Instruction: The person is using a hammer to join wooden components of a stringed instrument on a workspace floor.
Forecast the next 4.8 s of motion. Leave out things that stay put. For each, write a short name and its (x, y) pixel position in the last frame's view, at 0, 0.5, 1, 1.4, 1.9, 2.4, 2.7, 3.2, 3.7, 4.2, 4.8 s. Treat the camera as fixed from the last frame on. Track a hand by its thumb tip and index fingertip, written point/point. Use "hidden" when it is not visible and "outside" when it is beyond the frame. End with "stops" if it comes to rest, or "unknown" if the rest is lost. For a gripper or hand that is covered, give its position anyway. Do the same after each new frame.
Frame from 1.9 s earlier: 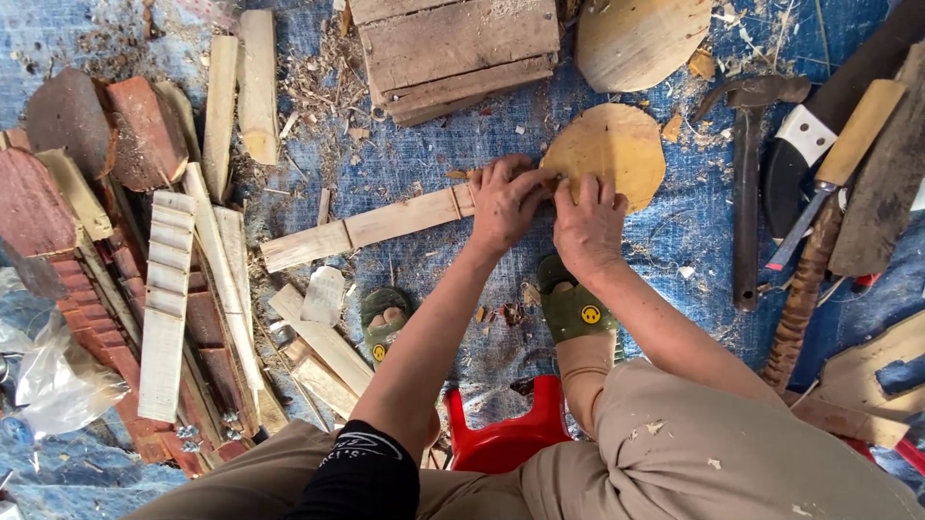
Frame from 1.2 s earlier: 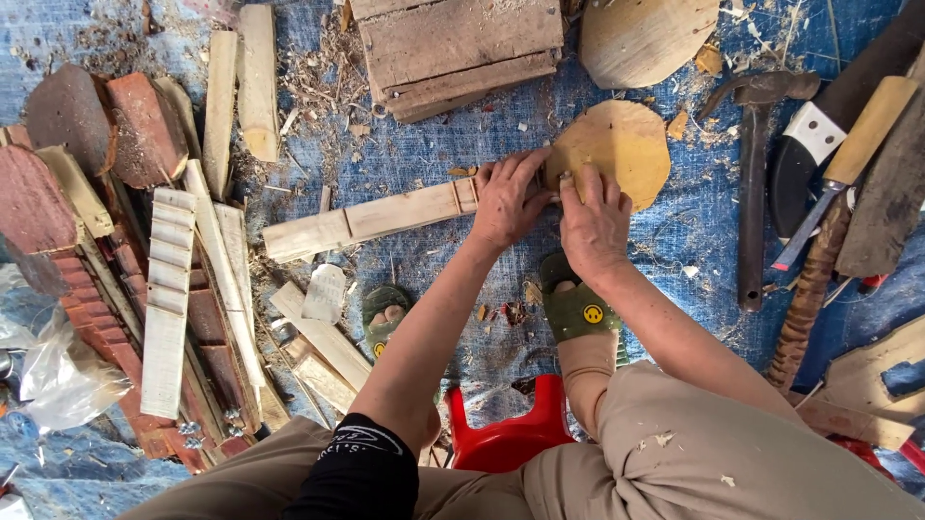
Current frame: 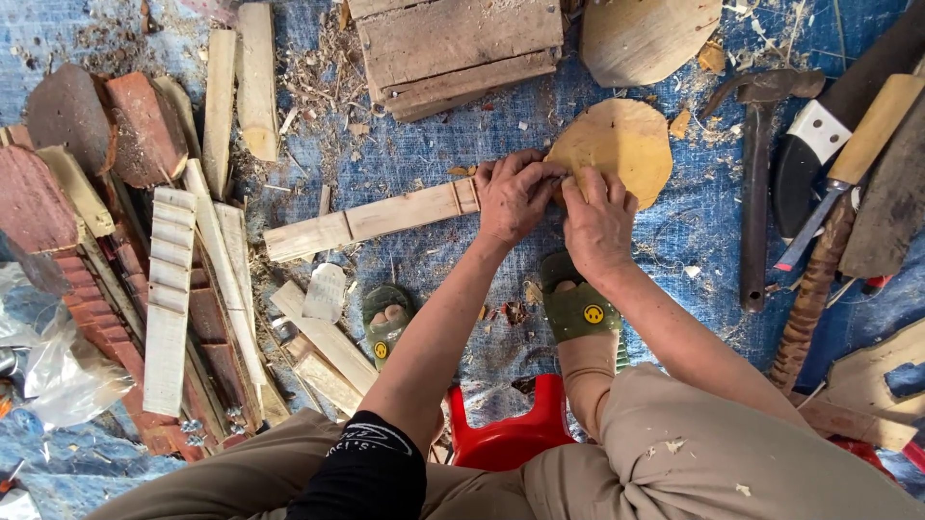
right hand: (566, 214)/(567, 183) (568, 213)/(569, 184) (652, 190)/(660, 198) (632, 199)/(642, 202) (629, 202)/(639, 206) (624, 208)/(633, 211) (623, 205)/(633, 209) (631, 200)/(634, 209) (630, 201)/(633, 212) (742, 187)/(771, 180) (654, 162)/(690, 135)

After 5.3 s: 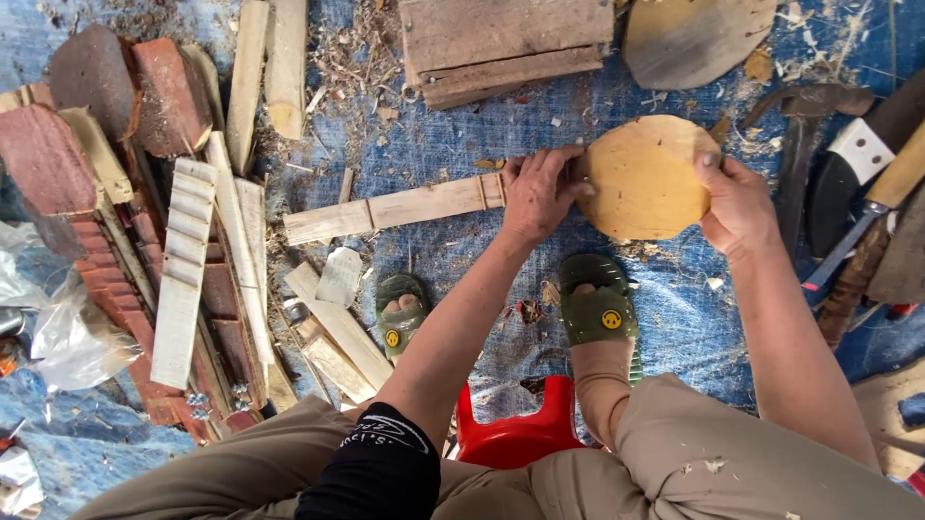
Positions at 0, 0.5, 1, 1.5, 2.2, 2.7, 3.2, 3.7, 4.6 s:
claw hammer: (795, 176) (795, 176) (795, 176) (795, 176) (795, 176) (795, 176) (792, 177) (812, 177) (652, 240)
left hand: (590, 186)/(579, 151) (599, 205)/(580, 145) (585, 178)/(582, 164) stops
right hand: (702, 156)/(695, 149) (696, 146)/(690, 145) (692, 145)/(685, 154) (688, 151)/(690, 157) (683, 157)/(702, 138) (714, 169)/(736, 149) (774, 184)/(808, 170) (797, 173)/(798, 165) (614, 232)/(642, 224)

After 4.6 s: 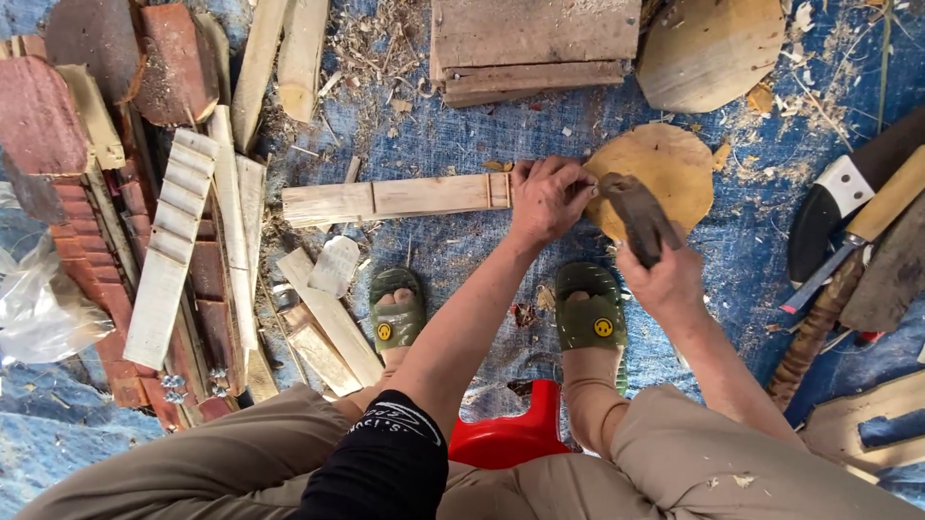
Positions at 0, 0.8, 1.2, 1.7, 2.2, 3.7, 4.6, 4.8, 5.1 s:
left hand: (595, 191)/(590, 179) (593, 191)/(589, 182) (592, 192)/(587, 182) (594, 194)/(587, 180) (595, 214)/(594, 158) stops
right hand: (615, 242)/(642, 237) (624, 244)/(637, 250) (627, 240)/(636, 255) (618, 231)/(644, 224) (620, 226)/(638, 223) (616, 229)/(624, 231) (622, 235)/(631, 244) (608, 237)/(628, 224) (648, 237)/(647, 249)

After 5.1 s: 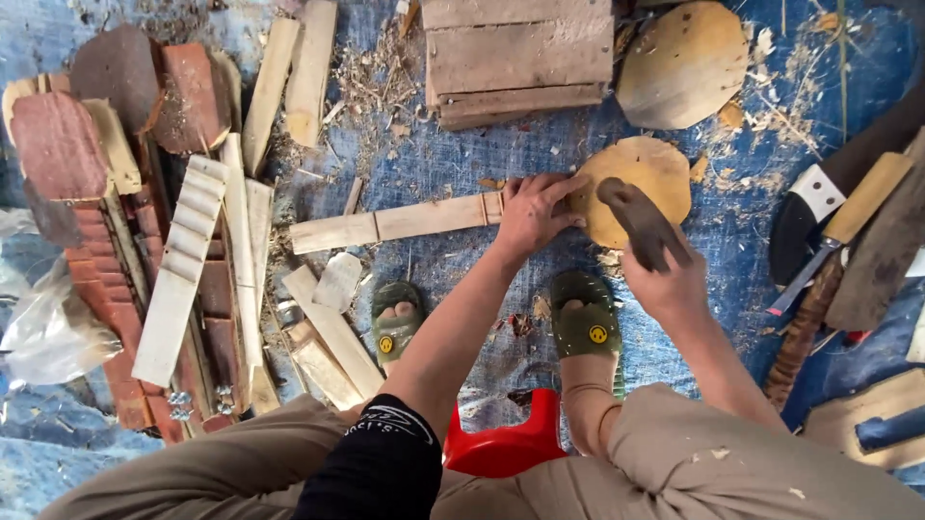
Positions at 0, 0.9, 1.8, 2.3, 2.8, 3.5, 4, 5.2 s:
claw hammer: (656, 256) (663, 263) (653, 269) (660, 266) (661, 264) (627, 260) (711, 251) (721, 276)
left hand: (579, 222)/(585, 179) (585, 223)/(587, 177) (584, 225)/(585, 183) (585, 221)/(580, 168) (582, 225)/(579, 172) (576, 219)/(582, 173) (556, 237)/(562, 169) (537, 227)/(539, 184)
right hand: (636, 244)/(636, 255) (630, 252)/(636, 253) (622, 273)/(633, 264) (629, 270)/(641, 263) (629, 257)/(645, 247) (601, 261)/(620, 248) (685, 237)/(717, 244) (629, 221)/(639, 206)

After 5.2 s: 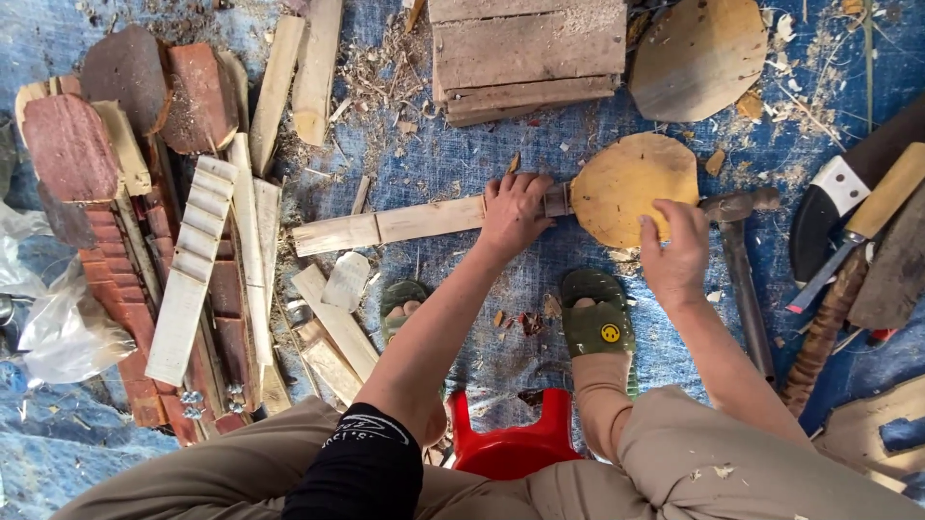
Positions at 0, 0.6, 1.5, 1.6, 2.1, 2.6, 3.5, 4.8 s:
claw hammer: (740, 272) (737, 267) (763, 258) (763, 258) (763, 258) (763, 258) (725, 269) (653, 281)
right hand: (642, 216)/(653, 201) (710, 249)/(746, 229) (594, 250)/(600, 195) (593, 250)/(599, 200) (589, 248)/(599, 200) (612, 241)/(643, 185) (675, 274)/(696, 273) (629, 272)/(645, 263)

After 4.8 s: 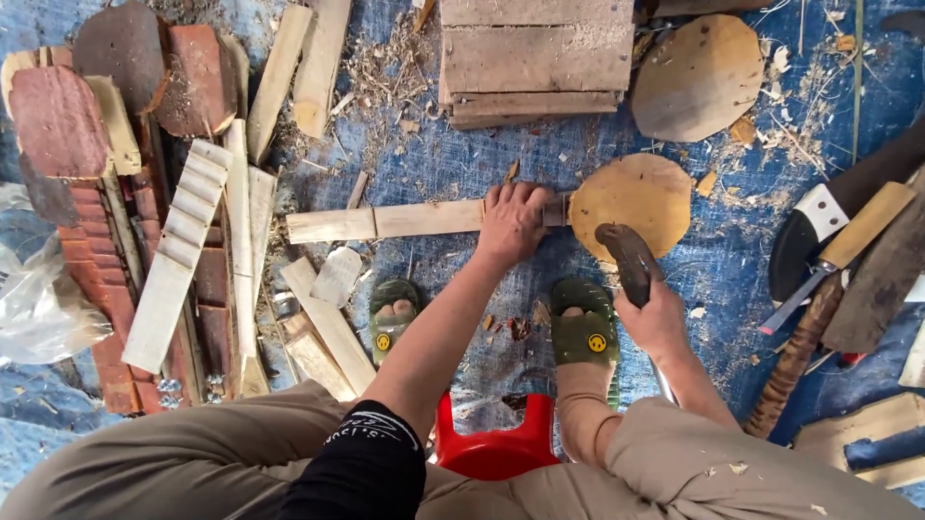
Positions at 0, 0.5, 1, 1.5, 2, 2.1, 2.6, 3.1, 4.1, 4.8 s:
claw hammer: (643, 295) (636, 285) (651, 299) (702, 288) (697, 254) (693, 248) (701, 240) (697, 228) (740, 235) (740, 235)
round yellow wooden soundboard: (630, 208) (630, 208) (631, 204) (641, 222) (633, 238) (632, 236) (634, 238) (633, 245) (616, 252) (636, 229)
long fretted wooden instrument neck: (431, 218) (429, 218) (431, 218) (432, 193) (430, 199) (430, 198) (430, 198) (428, 198) (424, 211) (437, 227)
left hand: (544, 232)/(545, 200) (542, 232)/(543, 198) (543, 232)/(547, 192) (554, 221)/(566, 203) (549, 230)/(562, 209) (548, 229)/(558, 207) (548, 227)/(557, 209) (545, 226)/(556, 210) (541, 231)/(548, 210) (546, 234)/(562, 205)
right hand: (619, 284)/(635, 276) (608, 296)/(623, 302) (627, 307)/(640, 314) (677, 303)/(693, 287) (674, 271)/(680, 249) (670, 264)/(676, 244) (658, 251)/(671, 246) (658, 241)/(667, 233) (640, 267)/(662, 263) (675, 238)/(694, 214)

